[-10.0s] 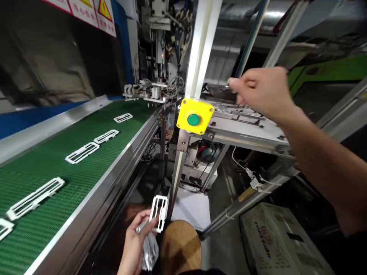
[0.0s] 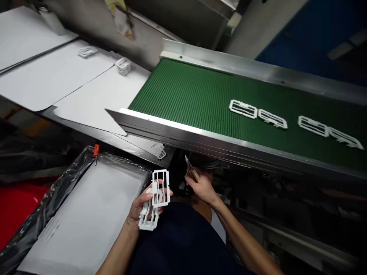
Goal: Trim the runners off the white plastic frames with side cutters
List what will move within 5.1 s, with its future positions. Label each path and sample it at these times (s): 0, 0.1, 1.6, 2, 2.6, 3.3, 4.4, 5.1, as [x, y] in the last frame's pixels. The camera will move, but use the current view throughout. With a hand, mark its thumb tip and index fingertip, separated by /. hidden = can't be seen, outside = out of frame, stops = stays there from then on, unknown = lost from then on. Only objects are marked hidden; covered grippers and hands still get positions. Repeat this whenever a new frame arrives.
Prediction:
side cutters with tan handles: [192, 170] [195, 171] hidden hidden hidden [246, 202] [245, 199] [242, 198]
stack of white plastic frames: [153, 205] [158, 203] hidden hidden [214, 201] [189, 218] [192, 211] [194, 210]
white plastic frame: [244, 109] [244, 109] [244, 109] [244, 109] [215, 203] [209, 201] [208, 199] [209, 202]
left hand: [152, 195]/[162, 184] [159, 194]/[167, 183] [250, 99]/[242, 85] unknown
right hand: [187, 176]/[187, 178] [191, 177]/[192, 179] [197, 210]/[194, 201] unknown

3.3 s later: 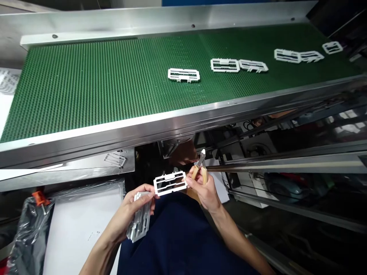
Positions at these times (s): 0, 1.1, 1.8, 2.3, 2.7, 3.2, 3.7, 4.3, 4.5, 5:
side cutters with tan handles: [200, 167] [198, 164] [195, 164] [177, 177] [175, 182] [185, 191] [188, 194] [188, 195] [188, 194] [180, 183]
stack of white plastic frames: [139, 218] [144, 208] [145, 207] [146, 199] [144, 205] [150, 200] [155, 197] [158, 198] [157, 197] [154, 196]
white plastic frame: [170, 183] [169, 182] [171, 184] [173, 197] [166, 203] [167, 209] [170, 209] [171, 211] [171, 211] [169, 203]
left hand: [155, 192]/[157, 197] [156, 187]/[153, 193] [158, 187]/[156, 195] [159, 193]/[157, 200] [156, 193]/[157, 200] [163, 195]/[165, 201] [168, 193]/[166, 200] [171, 194]/[169, 201] [170, 192]/[168, 199] [168, 184]/[171, 180]
right hand: [187, 179]/[190, 173] [191, 171]/[190, 177] [186, 173]/[188, 173] [173, 188]/[175, 186] [167, 197]/[170, 194] [190, 199]/[183, 185] [196, 199]/[190, 188] [198, 197]/[198, 191] [197, 195]/[199, 191] [169, 199]/[175, 191]

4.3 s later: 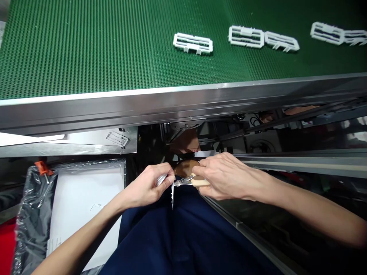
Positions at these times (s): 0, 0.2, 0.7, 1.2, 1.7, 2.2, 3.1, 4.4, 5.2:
side cutters with tan handles: [192, 181] [192, 180] [184, 169] [185, 163] [189, 162] [188, 165] [195, 153] [194, 156] [162, 182]
stack of white plastic frames: [161, 180] [160, 179] [157, 178] [153, 185] [151, 181] [151, 183] [152, 176] [153, 170] [159, 175]
white plastic frame: [173, 194] [172, 193] [171, 186] [168, 179] [160, 177] [160, 179] [158, 171] [174, 161] hidden
left hand: [175, 177]/[172, 184] [174, 176]/[170, 182] [173, 167]/[175, 164] [163, 165]/[176, 163] [155, 157]/[173, 161] [158, 162]/[174, 164] [155, 152]/[171, 154] [154, 147]/[163, 151] [164, 156]/[169, 158]
right hand: [202, 184]/[203, 178] [202, 182]/[203, 179] [172, 183]/[178, 176] [173, 171]/[177, 168] [192, 166]/[189, 157] [191, 168]/[190, 162] [188, 159]/[190, 163] [182, 165]/[187, 164] [163, 190]/[164, 181]

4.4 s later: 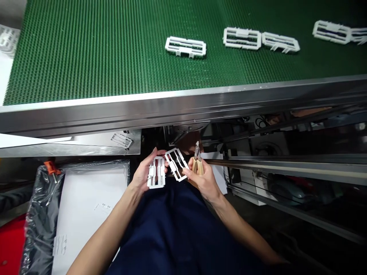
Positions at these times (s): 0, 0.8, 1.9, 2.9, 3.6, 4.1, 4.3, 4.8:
side cutters with tan handles: [197, 160] [165, 186] [186, 103] [206, 145] [208, 154] [185, 179] stops
stack of white plastic frames: [156, 173] [162, 178] [131, 187] [147, 185] [148, 178] [159, 186] [162, 187] [160, 183]
white plastic frame: [186, 47] [186, 47] [161, 142] [175, 161] [181, 160] [171, 199] stops
left hand: [157, 150]/[166, 153] [167, 159]/[172, 160] [140, 164]/[152, 160] [159, 164]/[158, 167] [161, 163]/[161, 158] [172, 187]/[178, 190] [169, 187]/[177, 189] [173, 181]/[174, 186]
right hand: [185, 169]/[190, 167] [165, 194]/[167, 184] [175, 134]/[178, 119] [197, 156]/[196, 152] [189, 165]/[197, 160] [172, 196]/[178, 188] stops

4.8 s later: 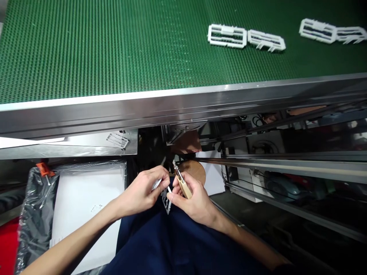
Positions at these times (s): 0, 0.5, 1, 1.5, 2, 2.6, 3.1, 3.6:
side cutters with tan handles: [181, 181] [190, 186] [190, 187] [191, 187] [190, 187] [189, 176] [186, 168] [189, 159]
stack of white plastic frames: [157, 184] [157, 187] [158, 188] [160, 187] [160, 188] [157, 184] [149, 183] [152, 184]
white plastic frame: [166, 199] [167, 201] [169, 203] [170, 203] [170, 204] [169, 201] [172, 183] [172, 174]
left hand: [170, 182]/[171, 187] [170, 185]/[167, 192] [171, 186]/[168, 193] [171, 187]/[168, 193] [170, 188]/[169, 194] [171, 183]/[169, 188] [168, 170]/[165, 171] [169, 167]/[166, 173]
right hand: [170, 195]/[175, 188] [197, 191]/[193, 186] [197, 190]/[192, 182] [199, 191]/[193, 182] [201, 189]/[196, 184] [190, 186]/[192, 183] [175, 182]/[182, 176] [179, 165]/[183, 166]

